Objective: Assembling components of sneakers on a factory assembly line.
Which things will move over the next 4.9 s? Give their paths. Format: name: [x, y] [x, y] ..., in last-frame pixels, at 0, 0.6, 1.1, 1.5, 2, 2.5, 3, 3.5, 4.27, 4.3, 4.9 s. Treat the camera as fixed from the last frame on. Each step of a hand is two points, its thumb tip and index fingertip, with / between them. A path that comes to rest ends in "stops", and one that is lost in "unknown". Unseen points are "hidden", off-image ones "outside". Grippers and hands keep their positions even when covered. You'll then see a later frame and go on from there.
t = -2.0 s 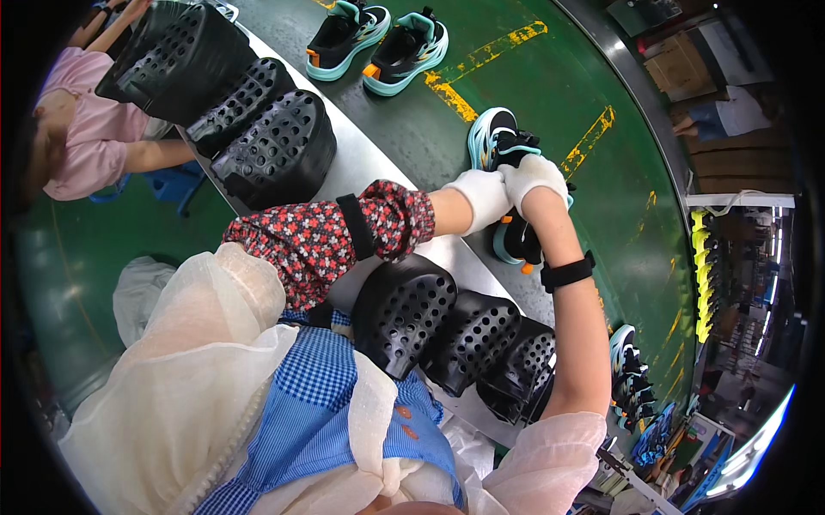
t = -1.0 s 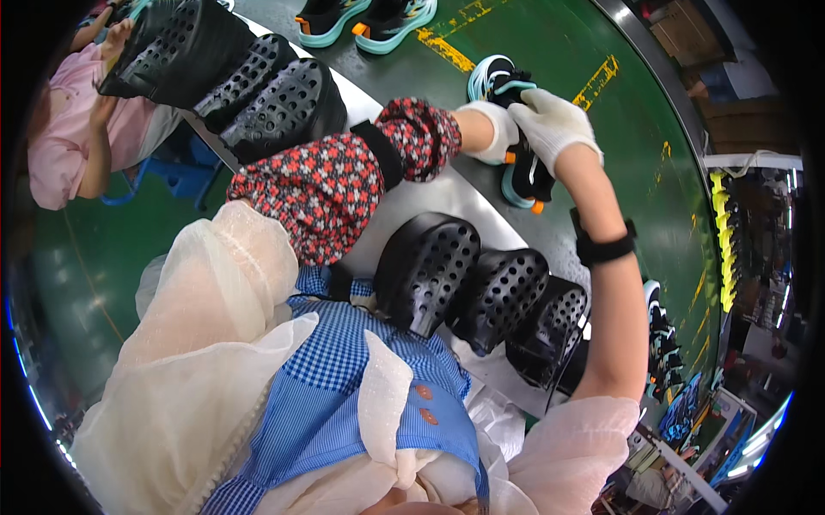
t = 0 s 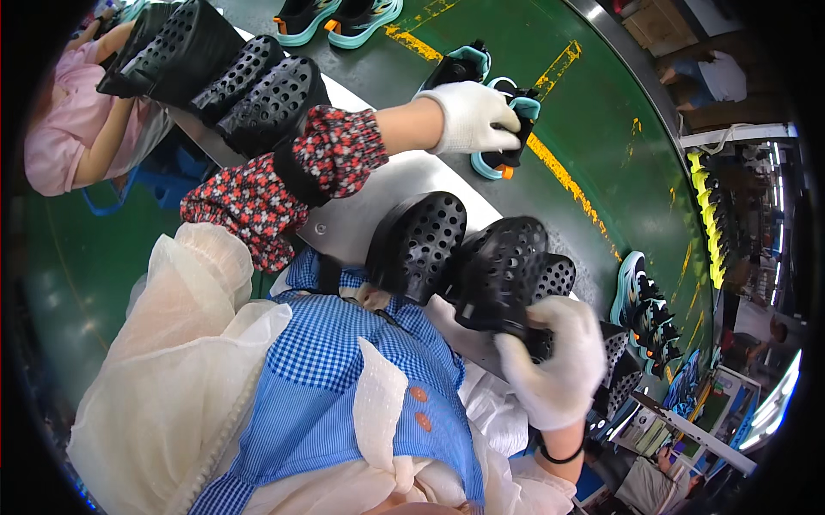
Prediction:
black and teal sneaker: [511, 134] [481, 146] [481, 146] [486, 82] [480, 77] [482, 87] [485, 88] [489, 98] [471, 89] [472, 89] [463, 86]
black and teal sneaker: [630, 291] [630, 291] [630, 291] [630, 291] [630, 291] [630, 291] [630, 291] [630, 291] [630, 291] [630, 291] [624, 256]
black and teal sneaker: [648, 322] [648, 322] [648, 322] [648, 322] [648, 322] [648, 322] [648, 322] [648, 322] [639, 292] [639, 295] [628, 277]
black perforated shoe insert: [503, 273] [514, 137] [519, 143] [512, 128] hidden hidden hidden hidden hidden hidden hidden
left hand: [508, 143]/[508, 130] [527, 104]/[539, 111] [508, 139]/[504, 137] [487, 153]/[485, 146] [481, 155]/[469, 143] [467, 141]/[459, 134] [467, 142]/[458, 130] [468, 128]/[465, 114] [446, 128]/[439, 112] [446, 128]/[439, 112] [437, 115]/[430, 103]
right hand: [506, 335]/[534, 314] [544, 188]/[560, 157] [533, 158]/[546, 169] [530, 119]/[543, 142] [480, 111]/[496, 121] [466, 108]/[469, 102] [471, 99]/[468, 93] [621, 191]/[622, 199] [640, 294]/[648, 284] [640, 296]/[647, 284] [623, 264]/[624, 259]

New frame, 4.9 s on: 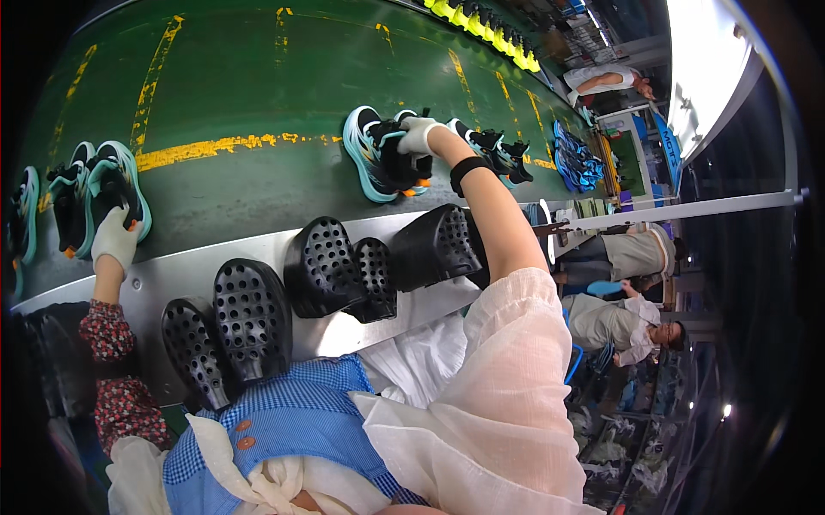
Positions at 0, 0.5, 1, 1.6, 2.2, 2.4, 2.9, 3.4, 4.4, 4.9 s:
black and teal sneaker: [117, 189] [116, 189] [114, 185] [111, 184] [104, 186] [102, 186] [97, 186] [93, 190] [83, 192] [76, 196]
black and teal sneaker: [371, 156] [353, 152] [215, 179] [213, 190] stops
black and teal sneaker: [411, 156] [394, 151] [270, 174] stops
left hand: [135, 221]/[125, 216] [134, 222]/[124, 214] [131, 216]/[122, 199] [130, 214]/[118, 195] [121, 214]/[109, 194] [119, 216]/[107, 196] [114, 217]/[101, 196] [108, 219]/[95, 200] [100, 219]/[87, 201] [95, 221]/[83, 204]
right hand: [400, 148]/[400, 140] [373, 125]/[372, 125] [232, 165]/[241, 158] [303, 293]/[305, 275] [346, 295]/[348, 271] [366, 306]/[372, 278] [433, 289]/[431, 274] [433, 289]/[428, 277] unknown

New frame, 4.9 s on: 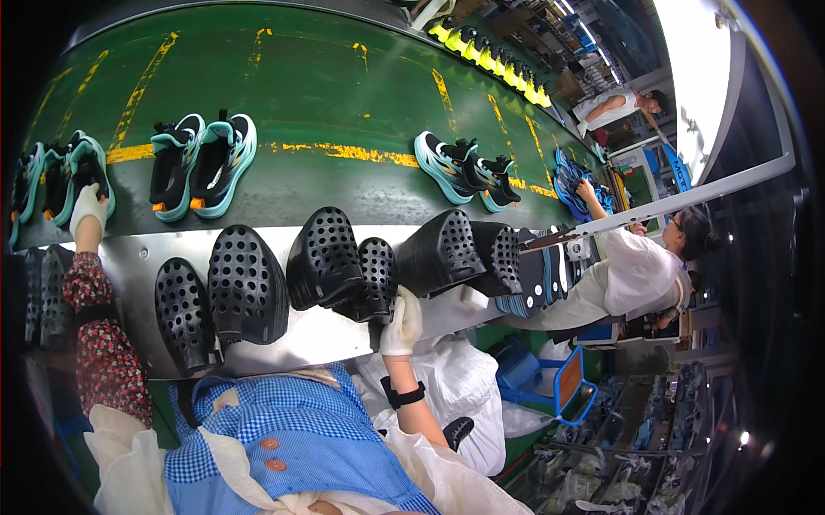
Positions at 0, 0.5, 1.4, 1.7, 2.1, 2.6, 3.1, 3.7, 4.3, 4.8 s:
black and teal sneaker: [175, 167] [175, 167] [174, 164] [170, 164] [202, 163] [262, 166] [222, 180] stops
black and teal sneaker: [223, 166] [223, 166] [223, 166] [219, 161] [247, 163] [306, 157] [244, 176] stops
black perforated shoe insert: [184, 314] [184, 314] [184, 314] [184, 314] [184, 314] [184, 314] [184, 314] [184, 314] [249, 299] [259, 301]
left hand: [101, 199]/[94, 183] [131, 182]/[123, 165] [147, 179]/[147, 172] [151, 181]/[153, 171] [184, 188]/[189, 163] [226, 195]/[229, 180] [181, 222]/[186, 206] [189, 243]/[204, 232] [200, 245]/[212, 233] [192, 208]/[218, 202]
right hand: [401, 299]/[397, 288] [404, 295]/[401, 286] [408, 295]/[403, 286] [404, 293]/[399, 284] [408, 294]/[402, 283] [403, 292]/[398, 285] [430, 296]/[431, 283] [231, 339]/[217, 305] [242, 345]/[227, 315] [259, 350]/[229, 307]

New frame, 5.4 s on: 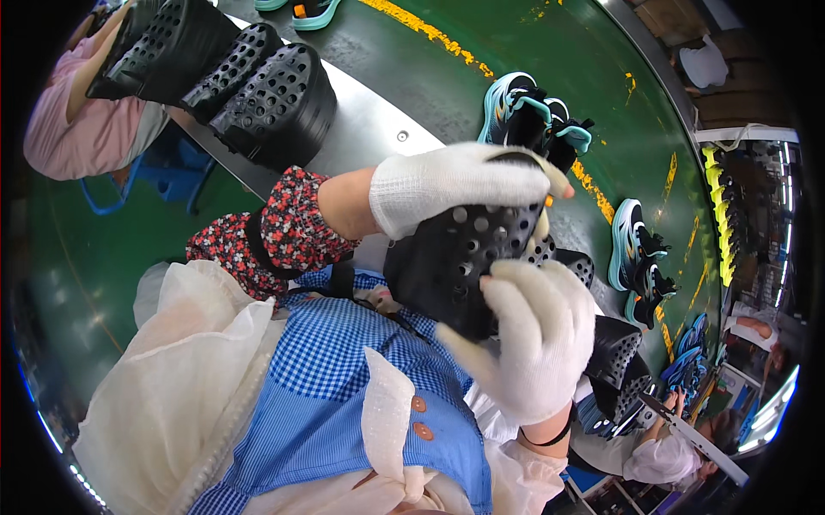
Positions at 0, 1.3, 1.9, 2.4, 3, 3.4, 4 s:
black and teal sneaker: [514, 113] [507, 102] [500, 99] [472, 75] [478, 72] [473, 81] [465, 82]
left hand: [545, 181]/[563, 195] [513, 172]/[511, 163] [510, 168]/[507, 159] [483, 148]/[480, 129] [489, 141]/[479, 124] [474, 139]/[469, 120] [472, 133]/[467, 110]
right hand: [463, 330]/[487, 285] [530, 125]/[541, 128] [508, 118]/[516, 119] [479, 111]/[482, 111] [528, 190]/[525, 134] [514, 452]/[545, 381] [529, 387]/[543, 353]

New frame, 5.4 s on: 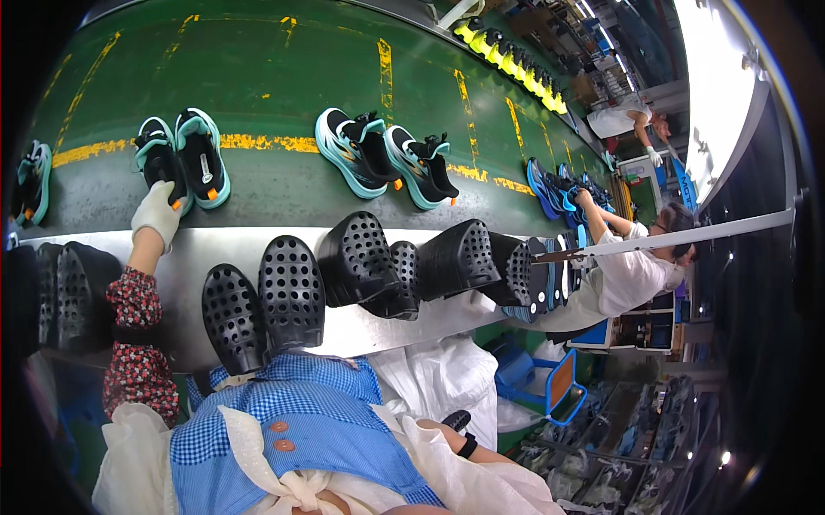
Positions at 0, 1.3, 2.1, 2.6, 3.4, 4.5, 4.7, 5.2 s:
black and teal sneaker: [160, 161] hidden [144, 160] [129, 156] [115, 173] [143, 143] hidden hidden
right hand: [389, 421]/[389, 421] [585, 230]/[560, 220] [610, 229]/[603, 217] [500, 254]/[507, 237] [355, 197]/[352, 173] [335, 137]/[332, 129] [184, 14]/[203, 21] unknown

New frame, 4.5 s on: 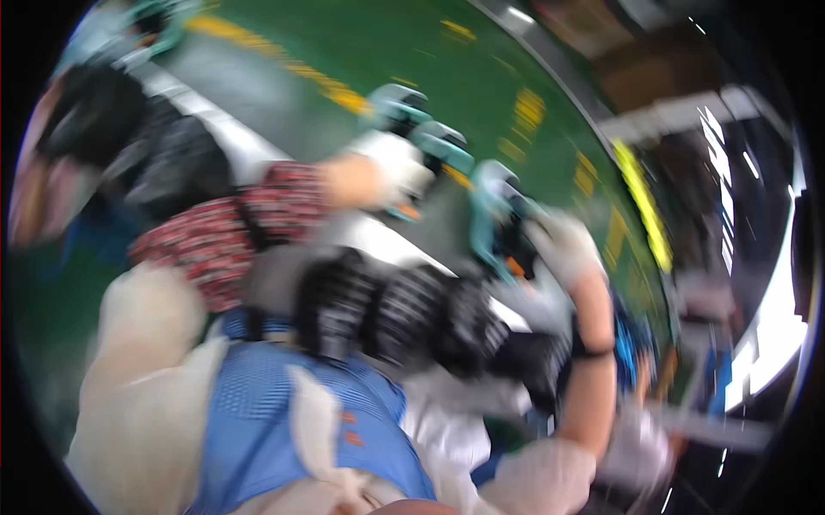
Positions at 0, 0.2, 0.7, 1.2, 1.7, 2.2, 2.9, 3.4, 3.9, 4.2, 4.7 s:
black and teal sneaker: [393, 118] [309, 67] [309, 67] [309, 67] [309, 67] [334, 65] [326, 58] [340, 89] [334, 91] [326, 99] [299, 82]
black and teal sneaker: [436, 161] [436, 161] [436, 161] [436, 161] [436, 161] [436, 161] [355, 105] [389, 120] [355, 113] stops
black perforated shoe insert: [406, 315] [406, 315] [406, 315] [406, 315] [406, 315] [406, 315] [406, 315] [406, 315] [406, 315] [373, 270] [419, 257]
left hand: [418, 207]/[427, 191] [479, 239]/[524, 202] [504, 288]/[550, 237] [394, 246]/[466, 220] [342, 127]/[369, 101] [320, 123]/[341, 96] [321, 127]/[331, 115] [370, 170]/[380, 155] [331, 133]/[355, 114] [317, 142]/[333, 121] [326, 159]/[354, 144]
right hand: [540, 234]/[537, 223] [528, 71]/[522, 78] outside [499, 18]/[463, 15] [396, 218]/[401, 203] [388, 273]/[401, 260] [379, 317]/[388, 291] [395, 323]/[397, 299] [328, 339]/[349, 301] [326, 331]/[341, 300] [349, 343]/[374, 301]

